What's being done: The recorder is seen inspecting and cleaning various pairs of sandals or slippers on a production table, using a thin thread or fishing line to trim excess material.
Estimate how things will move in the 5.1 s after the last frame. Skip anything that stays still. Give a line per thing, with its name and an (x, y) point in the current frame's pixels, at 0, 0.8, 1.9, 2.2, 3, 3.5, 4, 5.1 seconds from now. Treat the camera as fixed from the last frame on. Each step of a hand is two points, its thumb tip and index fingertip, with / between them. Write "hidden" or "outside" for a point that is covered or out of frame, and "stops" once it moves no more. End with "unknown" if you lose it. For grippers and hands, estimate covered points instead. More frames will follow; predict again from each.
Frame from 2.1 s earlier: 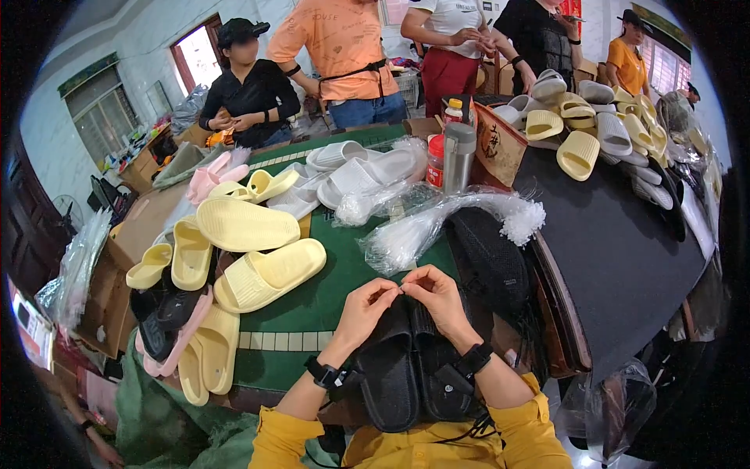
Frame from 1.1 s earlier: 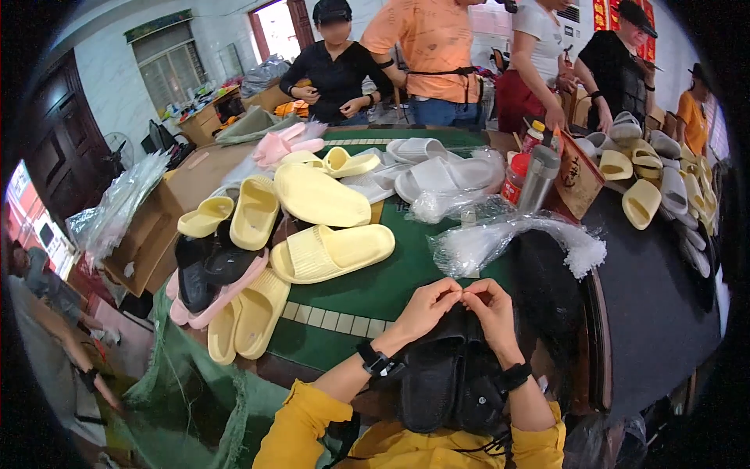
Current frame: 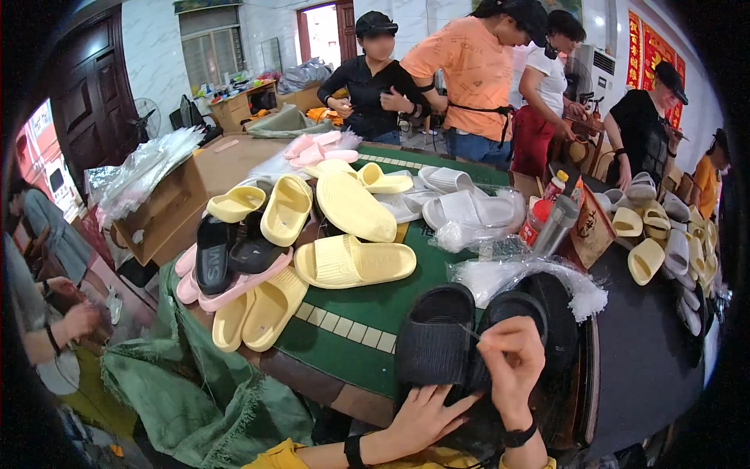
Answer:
pair of black slippers: (466, 352) (309, 310) (305, 261) (297, 277) stops
light grey slipper: hidden hidden hidden hidden (680, 317) (685, 329) (669, 386) (413, 380)
light grey slipper: hidden hidden hidden hidden (686, 297) (685, 305) (669, 316) (426, 339)
left hand: (464, 418)/(479, 393) (321, 335)/(311, 322) (275, 310)/(286, 282) (345, 357)/(357, 333) (414, 377)/(435, 348) (415, 377)/(436, 349) (419, 395)/(437, 360) (418, 410)/(416, 374)
right hand: (481, 347)/(486, 346) (464, 397)/(457, 392) unknown

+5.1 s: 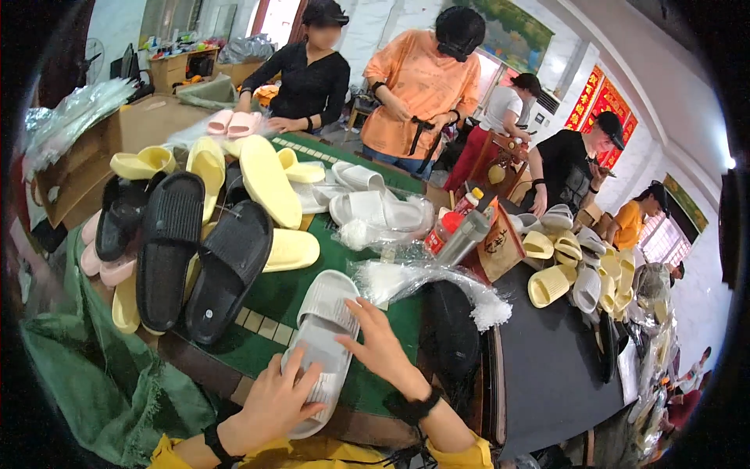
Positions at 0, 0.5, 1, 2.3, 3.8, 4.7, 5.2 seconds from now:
light grey slipper: (312, 375) (317, 388) (306, 357) (313, 361) (322, 364) stops
light grey slipper: (325, 334) (370, 348) (381, 390) (373, 382) stops
thin plastic tag string: hidden hidden hidden hidden (512, 304) (601, 338) (484, 408)
left hand: (320, 407)/(315, 370) (280, 420)/(290, 408) (287, 390)/(287, 365) (287, 389)/(295, 354) (386, 302)/(391, 287) (404, 294)/(411, 284) (404, 425)/(413, 414)
right hand: (342, 337)/(350, 304) (373, 355)/(383, 309) (385, 382)/(386, 346) (414, 409)/(418, 383) (528, 299)/(522, 308) (627, 343)/(617, 352) (623, 355)/(602, 379)

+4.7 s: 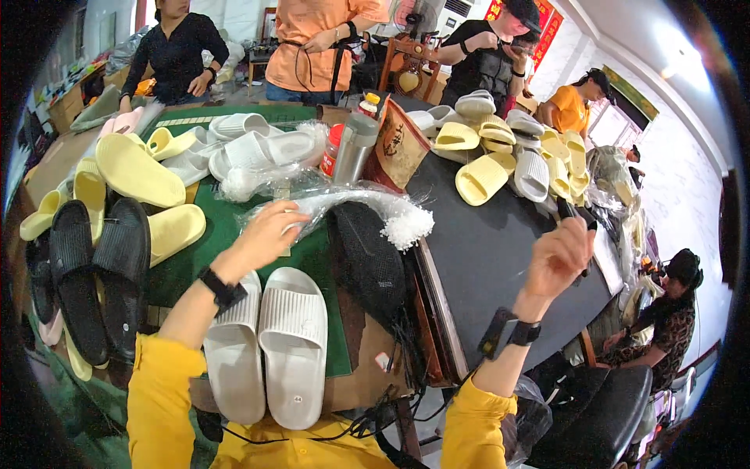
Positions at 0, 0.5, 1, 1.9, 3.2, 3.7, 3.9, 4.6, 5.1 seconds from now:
light grey slipper: (234, 348) (234, 348) (234, 348) (234, 340) (244, 341) (246, 340) (246, 340) (249, 339) (238, 348)
thin plastic tag string: (562, 232) (390, 373) (235, 389) hidden hidden (316, 270) (310, 272) (245, 277) (248, 281)
left hand: (301, 233)/(308, 219) (308, 401)/(316, 385) (249, 430)/(244, 425) (255, 351)/(252, 334) (284, 358)/(262, 332) (286, 358)/(263, 337) (287, 357)/(263, 335) (286, 359)/(264, 331) (242, 316)/(238, 302)
right hand: (599, 236)/(589, 249) (602, 266)/(574, 307) (320, 380)/(310, 362) (334, 287)/(332, 282) (306, 368)/(294, 349) (319, 268)/(326, 263) (321, 271)/(320, 266) (256, 280)/(255, 274) (259, 281)/(261, 275)

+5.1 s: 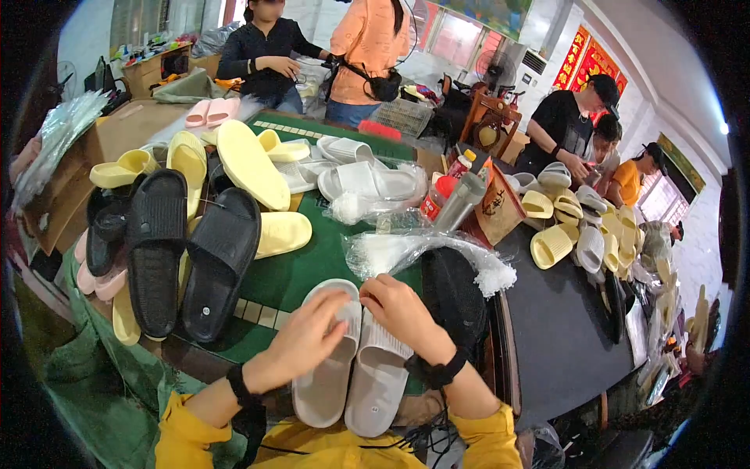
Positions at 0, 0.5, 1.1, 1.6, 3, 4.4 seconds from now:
thin plastic tag string: (356, 298) (361, 280) (372, 289) (375, 296) (361, 296) (377, 290)
left hand: (346, 328)/(344, 315) (353, 279)/(356, 282) (367, 290)/(368, 293) (368, 294)/(370, 296) (358, 295)/(357, 299) (332, 400)/(344, 379)
right hand: (364, 300)/(366, 295) (377, 288)/(370, 277) (386, 290)/(385, 285) (383, 291)/(379, 287) (362, 297)/(366, 298) (395, 286)/(395, 285)

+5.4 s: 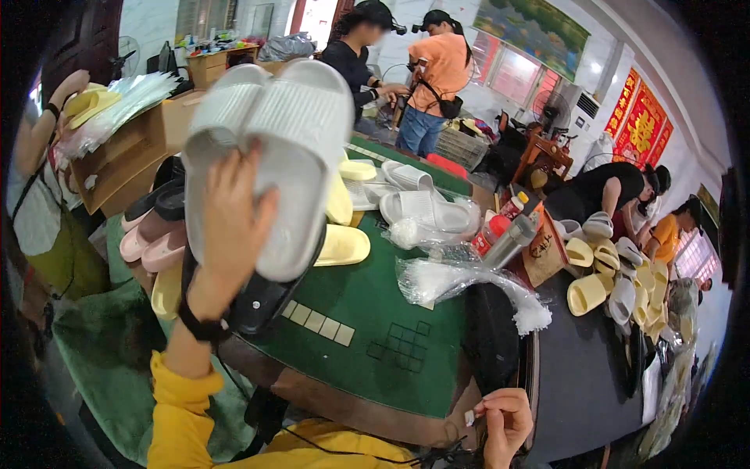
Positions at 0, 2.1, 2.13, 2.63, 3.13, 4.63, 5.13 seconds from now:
light grey slipper: (225, 164) hidden hidden hidden hidden (229, 180) (229, 180)
light grey slipper: (295, 170) hidden hidden hidden hidden (273, 189) (273, 189)
light grey slipper: hidden (628, 251) (628, 251) (628, 251) (615, 361) (400, 356) (407, 365)
light grey slipper: hidden hidden hidden (639, 290) (632, 332) (463, 332) (474, 354)
yellow slipper: hidden (604, 258) (603, 258) (611, 300) (596, 333) stops
right hand: (490, 408)/(485, 406) (606, 270)/(604, 250) (605, 268)/(603, 251) (595, 304)/(599, 304) (617, 336)/(633, 328) (407, 368)/(442, 359) (433, 384)/(506, 352)

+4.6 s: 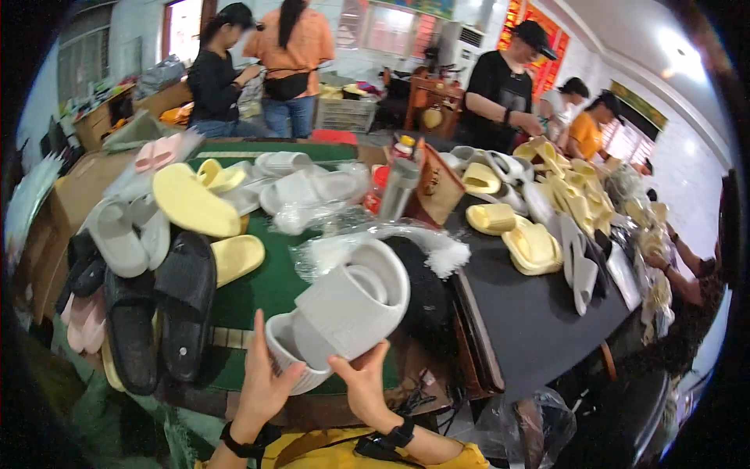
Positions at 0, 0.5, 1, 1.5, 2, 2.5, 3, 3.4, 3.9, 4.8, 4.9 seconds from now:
light grey slipper: (311, 346) (317, 353) (319, 354) (332, 355) (284, 354) (286, 353) (295, 353) stops
light grey slipper: (349, 305) (360, 327) (361, 325) (360, 325) (399, 330) (354, 347) (349, 341) stops
thin plastic tag string: hidden hidden hidden hidden hidden hidden hidden (459, 270) (530, 298) (465, 415) (460, 413)
left hand: (306, 364)/(257, 313) (328, 382)/(304, 336) (330, 376)/(308, 353) (337, 385)/(313, 361) (298, 360)/(311, 349) (263, 374)/(265, 335) (271, 376)/(270, 337) (287, 335)/(292, 303) (329, 287)/(334, 267) (431, 431)/(449, 414) (424, 429)/(438, 415)
right hand: (328, 354)/(365, 331) (362, 360)/(417, 307) (362, 363)/(405, 318) (387, 355)/(430, 318) (437, 334)/(469, 286) (382, 362)/(376, 325) (456, 297)/(460, 296) (463, 276)/(471, 279) (574, 301)/(564, 321) (574, 450)/(551, 453) (590, 444)/(562, 452)

